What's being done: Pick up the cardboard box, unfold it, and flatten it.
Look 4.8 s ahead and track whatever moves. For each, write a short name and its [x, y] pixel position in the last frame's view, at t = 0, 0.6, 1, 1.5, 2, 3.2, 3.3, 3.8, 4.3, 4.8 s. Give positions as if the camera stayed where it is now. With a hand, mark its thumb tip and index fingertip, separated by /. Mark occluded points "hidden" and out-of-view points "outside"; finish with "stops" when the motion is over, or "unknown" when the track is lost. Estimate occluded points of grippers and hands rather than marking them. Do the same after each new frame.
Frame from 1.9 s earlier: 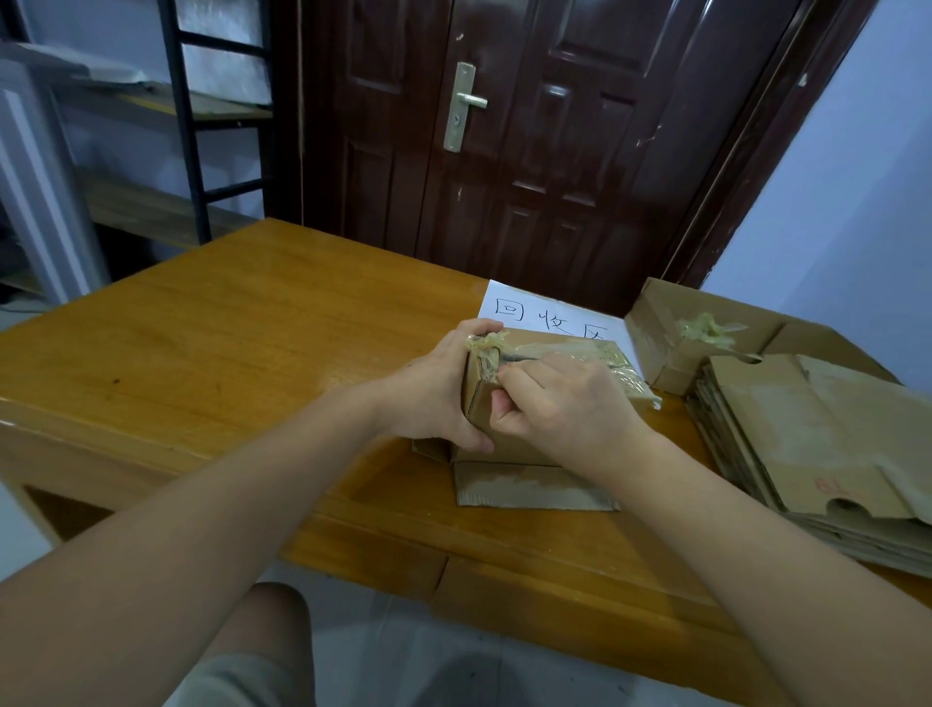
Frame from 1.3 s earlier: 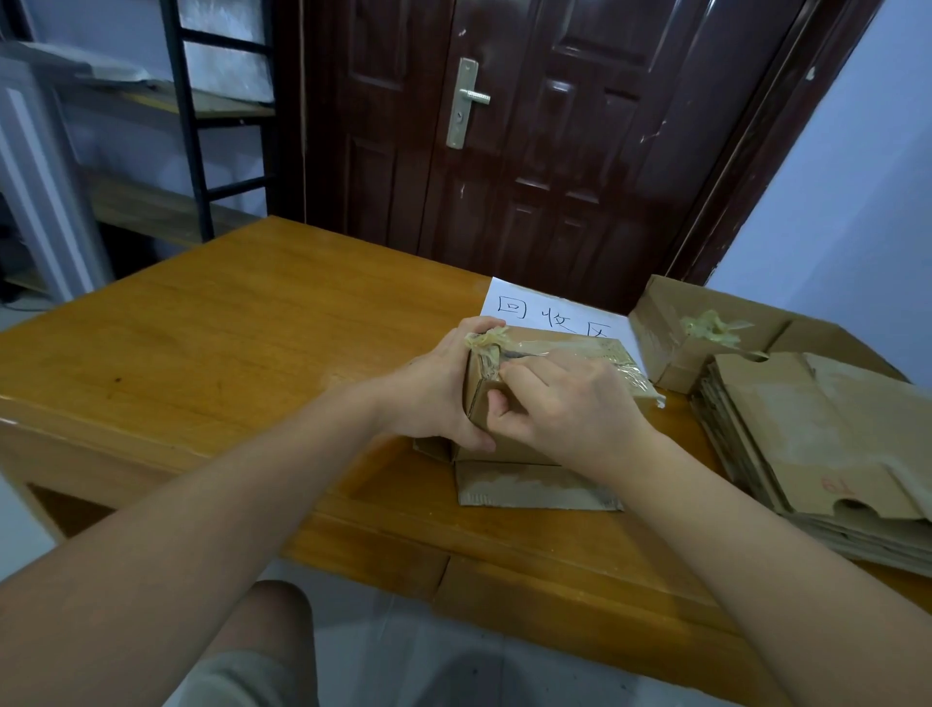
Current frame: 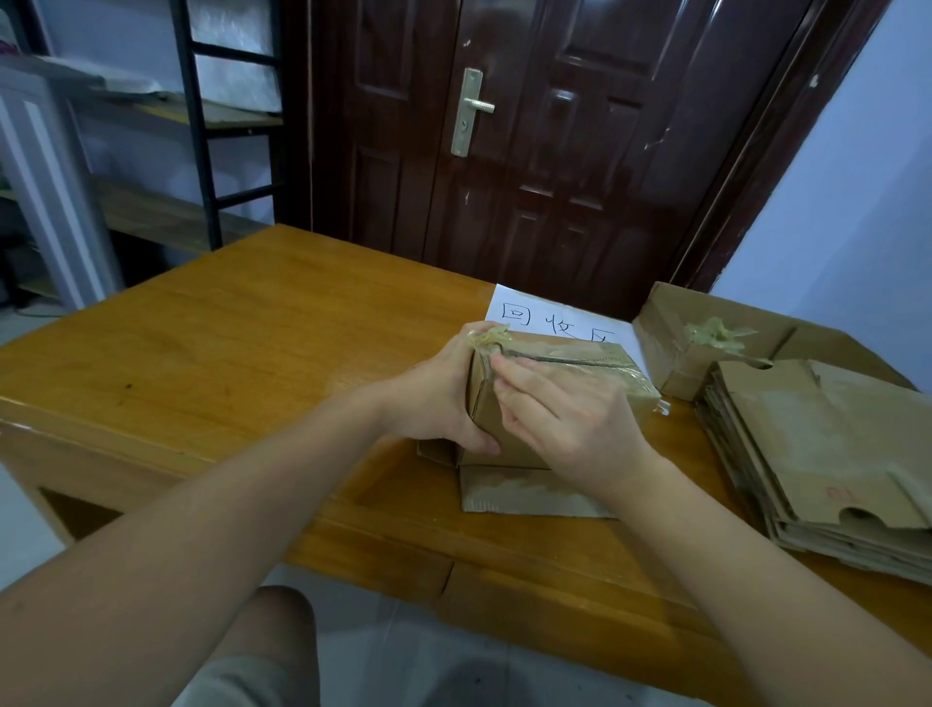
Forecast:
crumpled strip of clear packing tape: [492, 343] [494, 348] [491, 340] [491, 338] [495, 346] [495, 346] [497, 344] [503, 349] [531, 325] [520, 338]
left hand: [503, 451]/[509, 327] [500, 451]/[506, 326] [502, 450]/[507, 328] [505, 448]/[509, 327] [503, 449]/[509, 325] [503, 449]/[511, 331] [504, 449]/[511, 329] [505, 450]/[511, 330] [505, 449]/[511, 326] [546, 415]/[512, 328]
right hand: [508, 384]/[507, 379] [518, 359]/[518, 371] [506, 387]/[501, 380] [506, 387]/[504, 383] [515, 374]/[516, 370] [519, 331]/[520, 341] [518, 335]/[513, 329] [507, 363]/[503, 354] [544, 326]/[544, 322] [506, 353]/[512, 334]

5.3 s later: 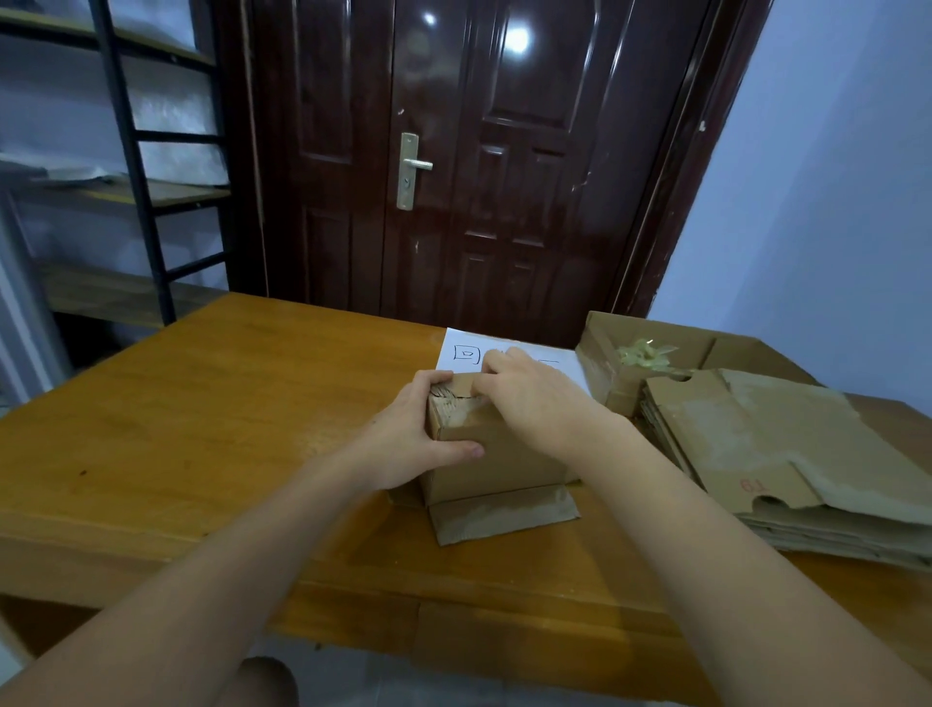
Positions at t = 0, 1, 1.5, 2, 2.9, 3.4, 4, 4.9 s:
crumpled strip of clear packing tape: [482, 382] [487, 388] [490, 386] [520, 372] [552, 375] [557, 383] [560, 375] [543, 381]
left hand: [486, 451]/[453, 374] [484, 452]/[454, 376] [484, 451]/[453, 374] [484, 453]/[458, 375] [483, 452]/[455, 376] [481, 445]/[453, 368] [495, 438]/[467, 376] [527, 426]/[469, 376]
right hand: [489, 390]/[479, 393] [486, 402]/[474, 400] [481, 387]/[495, 361] [534, 363]/[523, 357] [574, 362]/[564, 363] [527, 381]/[539, 386] [578, 367]/[573, 372] [562, 372]/[559, 371]

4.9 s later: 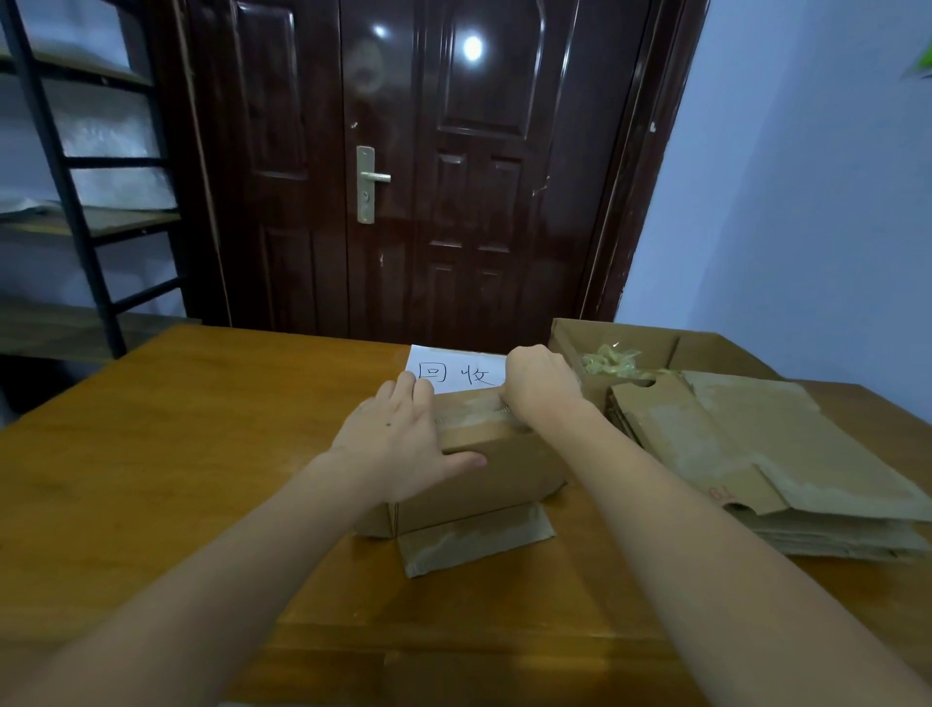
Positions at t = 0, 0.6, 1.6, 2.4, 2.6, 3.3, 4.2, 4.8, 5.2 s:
crumpled strip of clear packing tape: [505, 399] [522, 397] [545, 410] [524, 397] [533, 401] [552, 409] [553, 417] [545, 427] [553, 434]
right hand: [525, 387]/[521, 388] [531, 367]/[530, 383] [531, 390]/[539, 390] [525, 375]/[532, 394] [528, 393]/[524, 397] [557, 404]/[555, 388] [551, 431]/[560, 418] [557, 430]/[539, 413] [562, 444]/[555, 436]

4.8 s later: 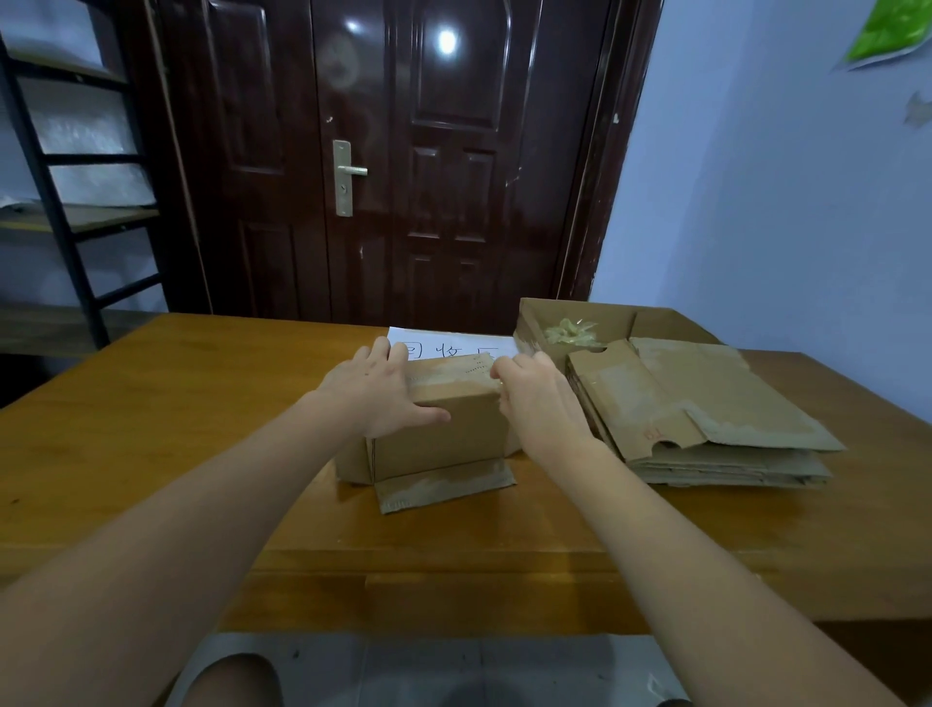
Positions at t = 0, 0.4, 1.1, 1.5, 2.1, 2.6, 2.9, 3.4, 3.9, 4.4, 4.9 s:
crumpled strip of clear packing tape: [501, 382] [509, 389] [508, 400] [505, 392] [508, 404] [510, 410] [510, 406] [506, 402] [506, 406] [506, 413] [535, 399]
left hand: [452, 415]/[400, 369] [450, 411]/[399, 366] [452, 416]/[404, 366] [450, 414]/[404, 367] [449, 416]/[403, 368] [450, 419]/[404, 369] [449, 418]/[404, 371] [446, 417]/[403, 370] [448, 416]/[404, 366] [449, 416]/[405, 367] [429, 425]/[401, 373]
right hand: [512, 384]/[496, 371] [517, 397]/[511, 390] [514, 410]/[512, 415] [507, 417]/[497, 381] [511, 403]/[517, 396] [516, 413]/[515, 405] [524, 412]/[529, 405] [509, 410]/[516, 399] [517, 410]/[514, 412] [513, 430]/[511, 425] [543, 404]/[538, 396]

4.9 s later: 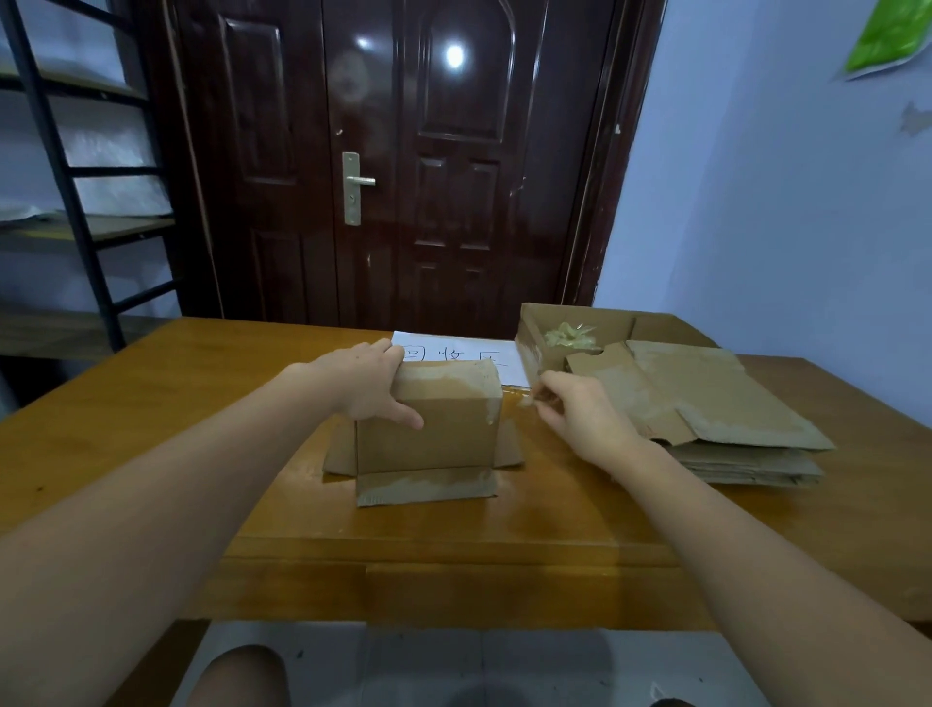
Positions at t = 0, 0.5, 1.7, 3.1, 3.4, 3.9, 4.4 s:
crumpled strip of clear packing tape: [530, 398] [557, 334] hidden hidden hidden hidden hidden
left hand: [427, 422]/[401, 373] [449, 385]/[404, 373] [431, 369]/[404, 368] [415, 396]/[418, 365] [428, 401]/[400, 339] [422, 392]/[408, 349] [389, 383]/[372, 360]
right hand: [537, 404]/[533, 396] [571, 316]/[568, 314] [517, 325]/[507, 322] [461, 437]/[446, 404] [455, 433]/[442, 401] [416, 404]/[432, 369] [420, 399]/[443, 362]

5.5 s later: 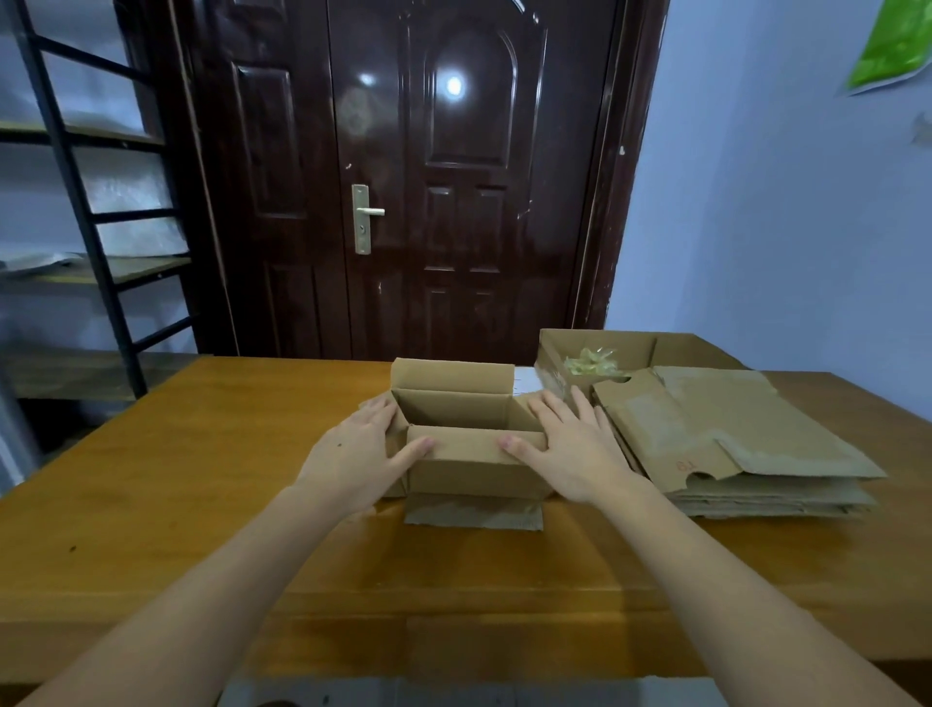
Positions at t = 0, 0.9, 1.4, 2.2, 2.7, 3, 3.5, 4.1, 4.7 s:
small brown cardboard box: [466, 449] [467, 440] [454, 438] [442, 434] [437, 433] [449, 411] [469, 469] [476, 469] [684, 385]
left hand: [430, 436]/[394, 391] [436, 450]/[398, 372] [434, 453]/[419, 393] [403, 418]/[409, 404] [370, 388]/[327, 358] [400, 403]/[349, 335] [428, 490]/[406, 423] [435, 488]/[411, 424] [656, 407]/[599, 338]
right hand: [506, 430]/[528, 391] [484, 465]/[549, 385] [474, 442]/[537, 366] [477, 408]/[517, 338] [474, 426]/[514, 359] [491, 411]/[534, 346] [498, 469]/[526, 418] [502, 477]/[534, 424] [716, 393]/[747, 342]

